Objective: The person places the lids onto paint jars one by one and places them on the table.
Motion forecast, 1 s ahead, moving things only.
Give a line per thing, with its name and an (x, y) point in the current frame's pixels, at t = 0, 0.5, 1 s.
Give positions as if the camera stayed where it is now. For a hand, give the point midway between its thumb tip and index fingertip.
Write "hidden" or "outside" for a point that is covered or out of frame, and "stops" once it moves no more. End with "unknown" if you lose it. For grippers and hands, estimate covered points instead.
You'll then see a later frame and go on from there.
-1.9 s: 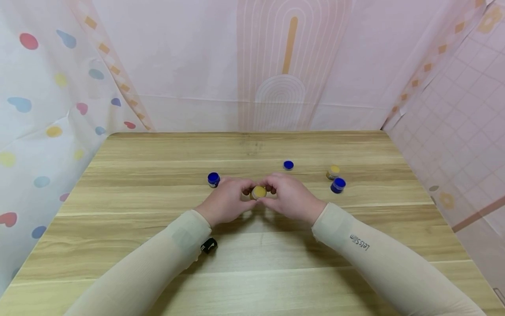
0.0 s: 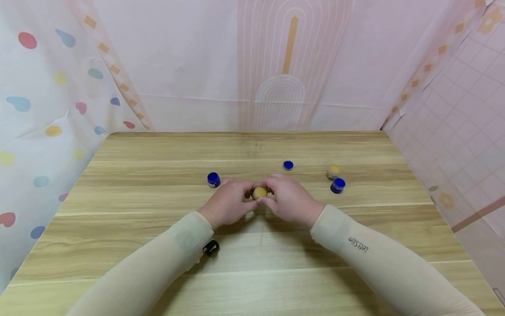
yellow paint jar with lid: (260, 193) (260, 193) (272, 186)
left hand: (251, 198) (250, 197) (242, 189)
right hand: (247, 196) (247, 195) (260, 188)

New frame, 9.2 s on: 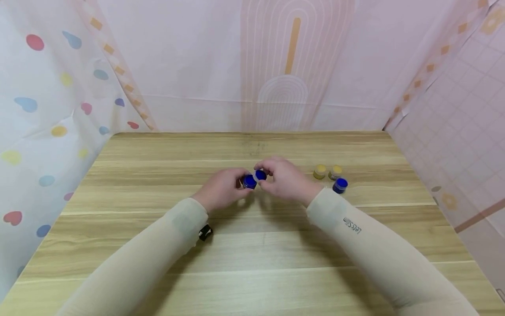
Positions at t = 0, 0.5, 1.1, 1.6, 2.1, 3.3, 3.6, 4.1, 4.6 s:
right hand: (245, 177) (245, 181) (245, 183) stops

